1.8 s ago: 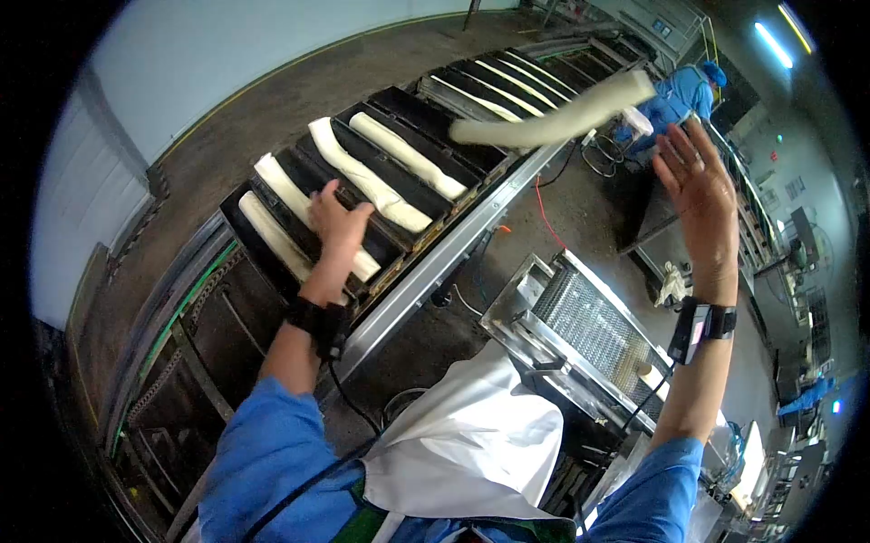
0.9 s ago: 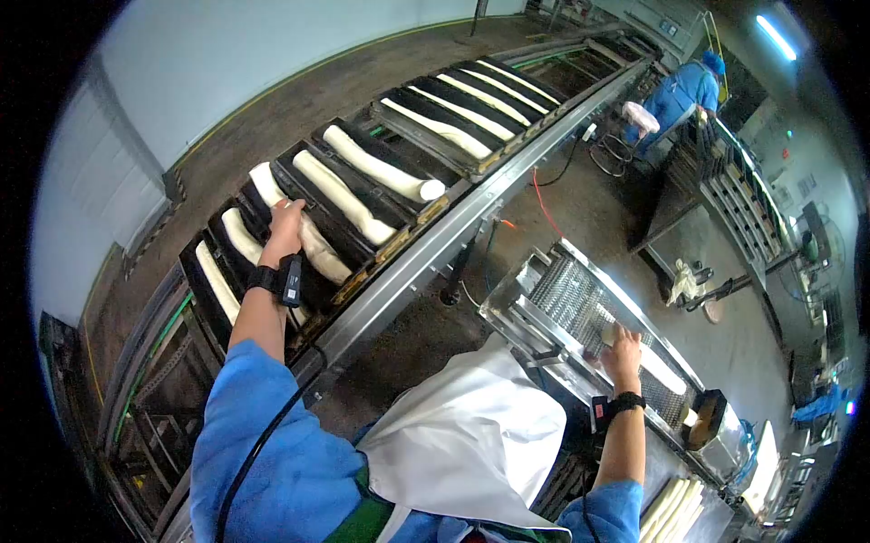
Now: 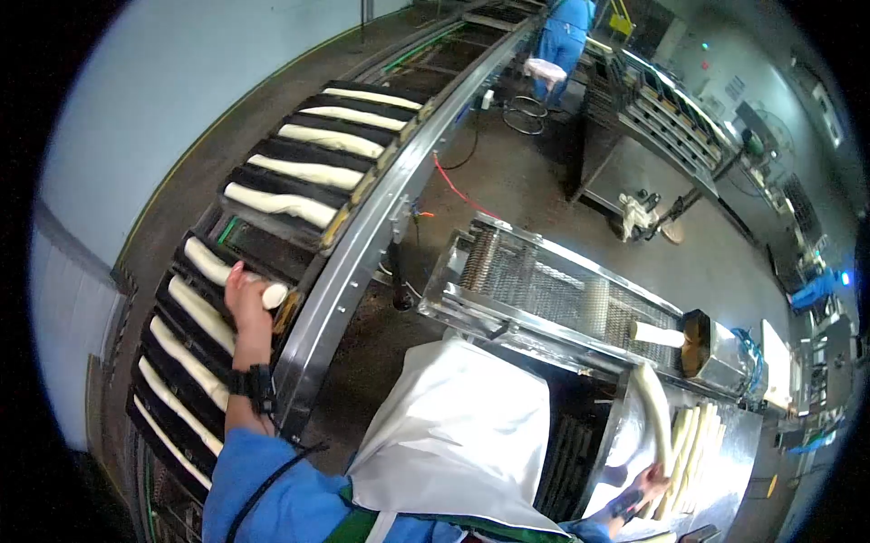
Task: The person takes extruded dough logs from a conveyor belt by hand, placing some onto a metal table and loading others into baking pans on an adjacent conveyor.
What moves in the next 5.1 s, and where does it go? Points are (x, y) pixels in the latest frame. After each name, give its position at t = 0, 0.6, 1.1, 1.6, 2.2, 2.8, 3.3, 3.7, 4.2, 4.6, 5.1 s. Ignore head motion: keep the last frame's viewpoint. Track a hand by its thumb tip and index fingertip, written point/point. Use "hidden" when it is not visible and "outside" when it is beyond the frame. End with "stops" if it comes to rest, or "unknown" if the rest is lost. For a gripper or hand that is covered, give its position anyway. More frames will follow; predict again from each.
dough log: (655, 414) (688, 460) (688, 460) (688, 460) (682, 454) (723, 490) (714, 453) (703, 449) stops
dough log: (658, 334) (658, 334) (658, 301) (647, 428) (634, 431) (634, 431) (634, 431) (638, 440) (679, 456) (734, 522) (701, 540)
dough log: hidden hidden hidden (702, 341) (702, 341) (702, 341) (702, 341) (660, 303) (658, 387) (642, 442) (642, 442)
left hand: (261, 284)/(243, 260) (322, 248)/(333, 233) (368, 239)/(383, 225) (377, 219)/(389, 206) (399, 220)/(414, 207) (605, 453)/(640, 454) (609, 442)/(642, 442) (628, 294)/(650, 276) (656, 413)/(658, 397) (626, 470)/(649, 454) (625, 471)/(645, 459)
right hand: (657, 463)/(668, 468) (634, 329)/(651, 317) (643, 306)/(654, 301) (641, 485)/(647, 488) (657, 464)/(651, 471) (724, 496)/(720, 492) (696, 458)/(701, 460) (661, 469)/(671, 465) (706, 472)/(700, 471) (741, 523)/(740, 522) (699, 531)/(698, 540)

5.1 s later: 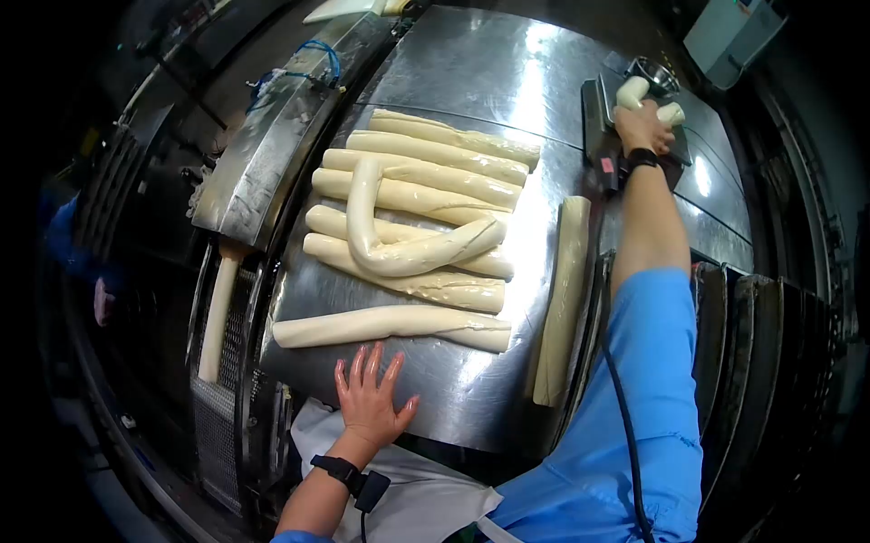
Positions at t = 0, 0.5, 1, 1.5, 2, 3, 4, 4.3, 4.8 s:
dough log: (381, 258) (381, 258) (381, 258) (381, 258) (327, 314) (347, 331) hidden outside outside
dough log: (646, 106) (640, 107) (621, 106) (481, 44) (447, 72) stops
dough log: (394, 323) (394, 323) (394, 323) (394, 323) (353, 316) (375, 336) hidden outside outside
dough log: (408, 281) (408, 281) (408, 281) (408, 281) (337, 302) (353, 325) hidden outside outside
dough log: (217, 315) (217, 315) (217, 315) (217, 315) (217, 315) outside outside outside hidden
dough log: hidden hidden hidden (251, 264) (251, 264) (251, 264) (251, 264) (244, 283) (236, 312)
right hand: (623, 113)/(644, 106) (540, 66)/(567, 40) (612, 116)/(620, 102) (413, 115)/(416, 87) (368, 349)/(337, 302) (412, 408)/(396, 360) unknown

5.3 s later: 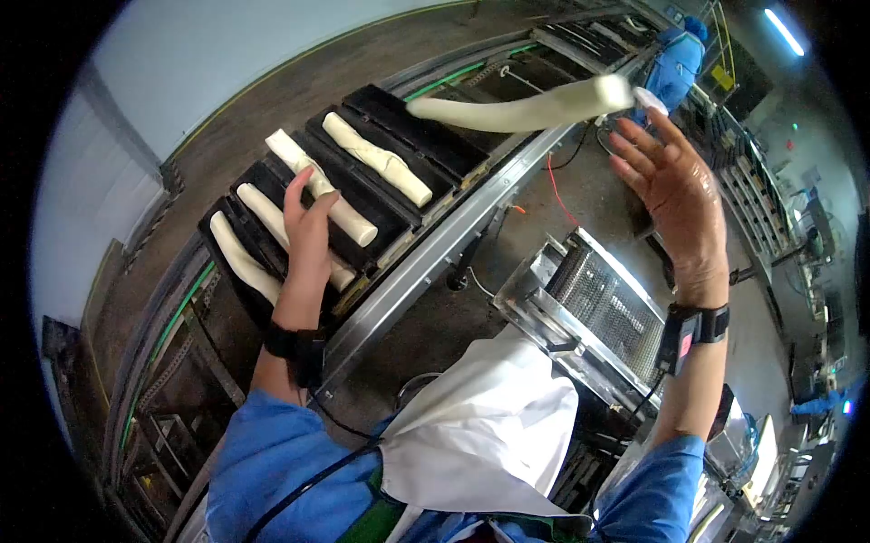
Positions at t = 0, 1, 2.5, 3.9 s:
dough log: (321, 187) (340, 181) hidden hidden
dough log: (523, 111) (373, 155) hidden hidden
dough log: (688, 387) (716, 326) (646, 477) (646, 477)
dough log: hidden hidden (709, 354) (724, 456)
left hand: (329, 191)/(312, 168) (445, 175)/(465, 155) (506, 173)/(516, 156) (737, 458)/(749, 446)
right hand: (678, 148)/(646, 115) (710, 318)/(713, 311) (709, 491)/(720, 493) (727, 472)/(736, 463)

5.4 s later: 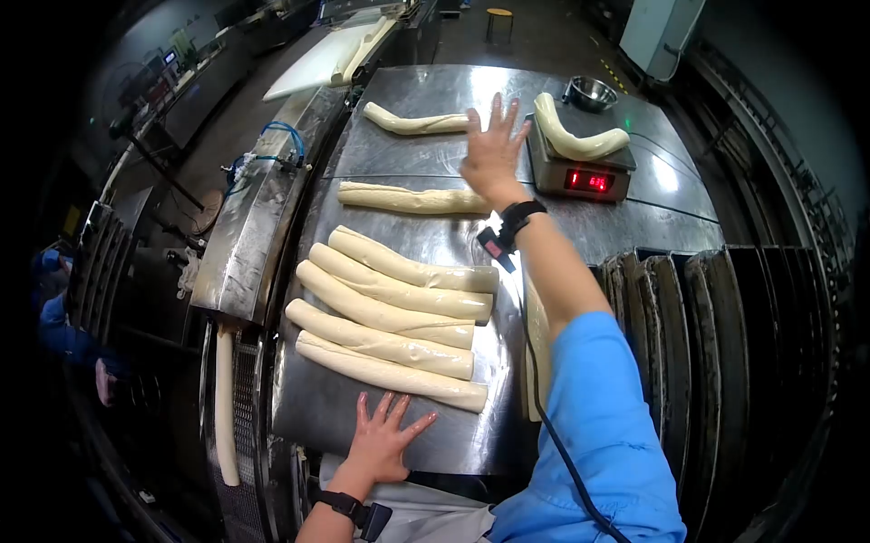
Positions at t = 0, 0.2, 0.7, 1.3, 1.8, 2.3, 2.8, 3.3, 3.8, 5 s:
dough log: (390, 376) (390, 376) (390, 376) (390, 376) (390, 376) (372, 412) (334, 471) hidden hidden hidden
dough log: (578, 141) (573, 137) (404, 271) (421, 224) stops
pair of dough logs: (383, 326) (383, 326) (383, 326) (383, 326) (383, 326) (361, 361) (322, 437) hidden hidden hidden
dough log: (226, 405) (226, 405) (226, 405) outside outside outside hidden hidden hidden hidden
dough log: hidden hidden hidden hidden hidden hidden hidden outside outside (205, 497)
left hand: (404, 457)/(437, 415) (405, 461)/(435, 417) (446, 495)/(463, 459) outside outside outside unknown
right hand: (468, 156)/(471, 111) (547, 155)/(553, 131) (391, 331)/(388, 294) (446, 462)/(417, 410) (417, 444)/(391, 409) (423, 469)/(392, 435) (370, 491)/(369, 480) unknown

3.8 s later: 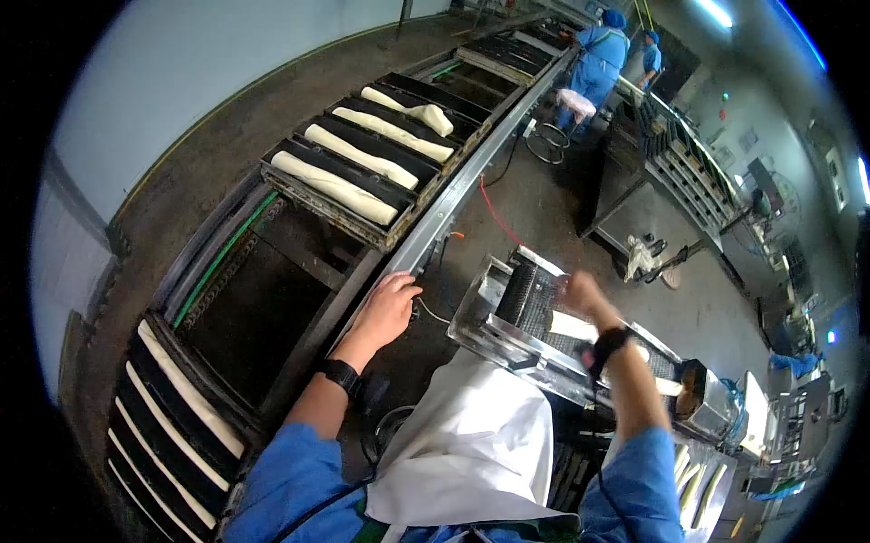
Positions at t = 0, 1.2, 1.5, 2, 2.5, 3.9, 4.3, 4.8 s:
dough log: (666, 387) (661, 319) (659, 308) (690, 350) (689, 445) outside outside (714, 480)
left hand: (409, 301)/(416, 290) (446, 251)/(454, 244) (456, 236)/(464, 229) (446, 232)/(455, 226) (616, 308)/(624, 310) (639, 465)/(651, 486) stops
right hand: (555, 303)/(555, 282) (620, 173)/(616, 168) (609, 317)/(616, 299) (694, 374)/(693, 375) (667, 451)/(675, 454) (721, 529)/(727, 534) (711, 542)/outside (696, 493)/(704, 490)

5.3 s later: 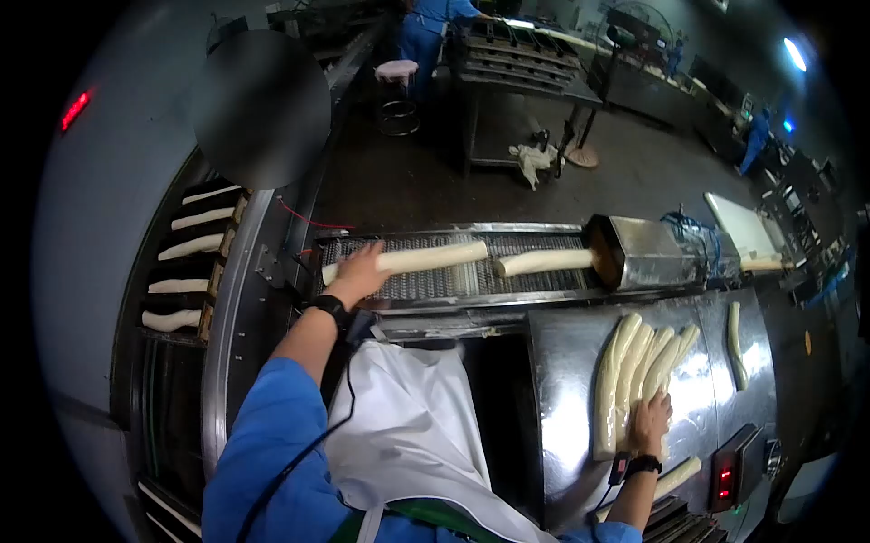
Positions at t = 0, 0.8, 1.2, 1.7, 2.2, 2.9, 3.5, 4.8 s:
dough log: (658, 373) (644, 392) (644, 392) (644, 392) hidden hidden hidden hidden
dough log: (408, 259) (387, 274) (556, 313) (589, 353) (579, 339) (559, 347) (464, 304) (146, 244)
pair of dough logs: (618, 383) (618, 383) (618, 383) (622, 359) (621, 348) (615, 355) (564, 311) (211, 220)
dough log: (546, 261) (546, 261) (546, 261) (474, 255) (448, 266) (305, 179) (186, 217) (127, 255)
dough log: hidden hidden hidden (574, 262) (574, 262) (574, 262) (574, 262) (422, 215)
left hand: (390, 272)/(380, 248) (395, 306)/(403, 301) (487, 241)/(508, 246) (428, 265)/(428, 249) (387, 277)/(385, 255) (278, 148)/(297, 157) (210, 202)/(216, 209) (191, 227)/(191, 230)
right hand: (642, 402)/(660, 386) (503, 370)/(534, 334) (558, 387)/(575, 381) (564, 414)/(614, 401) (557, 407)/(594, 375) (547, 417)/(574, 393) (521, 303)/(522, 302) (358, 199)/(366, 189)

